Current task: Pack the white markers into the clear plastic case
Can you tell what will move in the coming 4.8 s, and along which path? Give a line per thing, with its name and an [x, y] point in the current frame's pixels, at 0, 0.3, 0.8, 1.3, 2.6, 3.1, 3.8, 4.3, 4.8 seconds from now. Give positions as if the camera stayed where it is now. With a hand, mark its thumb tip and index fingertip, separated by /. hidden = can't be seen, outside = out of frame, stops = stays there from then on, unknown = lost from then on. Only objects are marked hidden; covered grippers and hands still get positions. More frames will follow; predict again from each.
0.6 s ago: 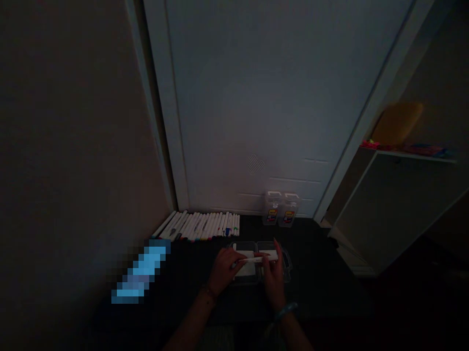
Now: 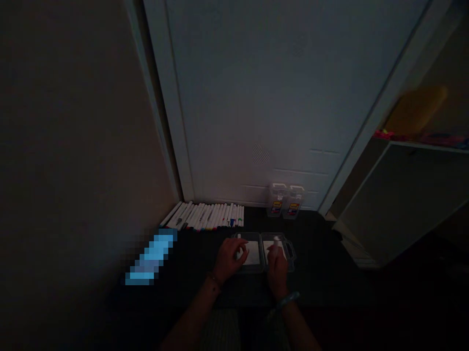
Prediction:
white marker: [276, 245] [255, 257] [254, 259] [250, 247] [254, 247] stops
left hand: [247, 252]/[248, 246] [245, 251]/[247, 244] [243, 246]/[244, 253] [236, 241]/[237, 250] [242, 245]/[243, 248] stops
right hand: [272, 253]/[266, 248] [254, 260]/[250, 255] [274, 248]/[268, 247] [266, 252]/[262, 248] [272, 250]/[268, 245] stops

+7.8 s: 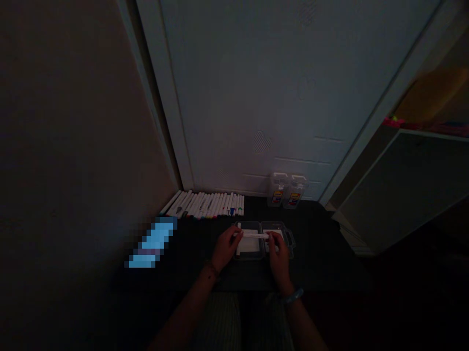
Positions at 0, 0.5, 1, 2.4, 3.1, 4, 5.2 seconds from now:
left hand: [242, 233]/[244, 236] [241, 233]/[243, 237] [241, 233]/[244, 234] [239, 232]/[242, 230] [235, 229]/[239, 227] [236, 229]/[239, 224] [237, 229]/[239, 221]
right hand: [272, 238]/[268, 235] [271, 238]/[267, 236] [271, 238]/[267, 234] [257, 246]/[253, 241] [263, 243]/[258, 236] [267, 239]/[263, 235] [264, 239]/[260, 236]

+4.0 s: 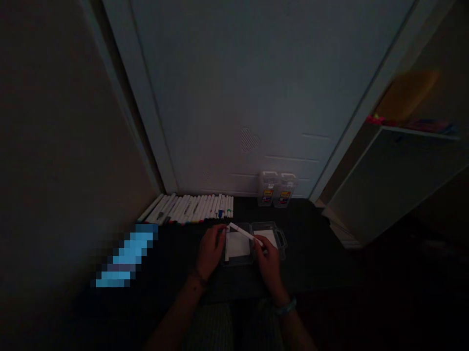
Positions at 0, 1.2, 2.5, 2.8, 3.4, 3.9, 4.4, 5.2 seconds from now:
left hand: [225, 234]/[228, 228] [226, 233]/[227, 225] [229, 238]/[230, 226] [229, 238]/[230, 226] [233, 239]/[234, 225] [233, 240]/[237, 236] stops

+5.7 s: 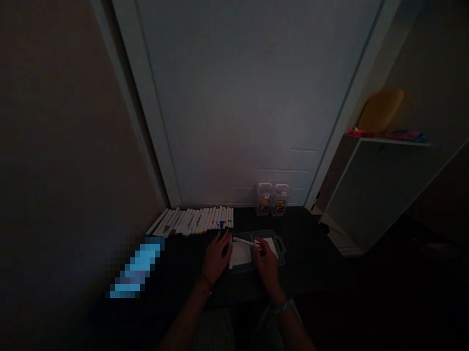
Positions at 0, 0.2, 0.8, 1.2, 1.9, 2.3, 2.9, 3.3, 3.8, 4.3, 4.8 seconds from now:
white marker: [246, 242] [246, 245] [235, 253] [242, 246] [245, 248] [251, 240] [237, 250] stops
left hand: [231, 246]/[233, 235] [233, 249]/[236, 238] [233, 249]/[236, 239] [232, 248]/[235, 236] [231, 246]/[235, 245] [229, 245]/[233, 238] [229, 246]/[234, 239] [229, 246]/[234, 237] [231, 247]/[236, 239] stops
right hand: [258, 247]/[256, 241] [255, 249]/[252, 245] [240, 267]/[236, 260] [250, 255]/[247, 248] [263, 247]/[257, 249] [262, 247]/[259, 242] [242, 264]/[238, 254] [237, 271]/[234, 260] stops

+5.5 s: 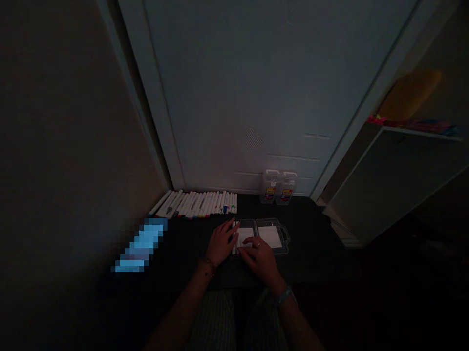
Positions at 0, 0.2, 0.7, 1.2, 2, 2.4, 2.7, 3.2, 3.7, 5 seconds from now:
left hand: [237, 235]/[241, 224] [237, 235]/[241, 224] [237, 234]/[241, 224] [237, 235]/[240, 224] [234, 233]/[237, 225] [238, 239]/[240, 223] [238, 247]/[235, 226] [243, 262]/[240, 240] [242, 263]/[240, 243] [239, 270]/[238, 249]
right hand: [242, 252]/[239, 251] [242, 253]/[239, 255] [242, 252]/[241, 258] [244, 251]/[241, 256] [245, 249]/[239, 242] [250, 245]/[243, 237] [250, 244]/[244, 233] [246, 240]/[241, 230] [236, 239]/[232, 228] [233, 240]/[231, 228]

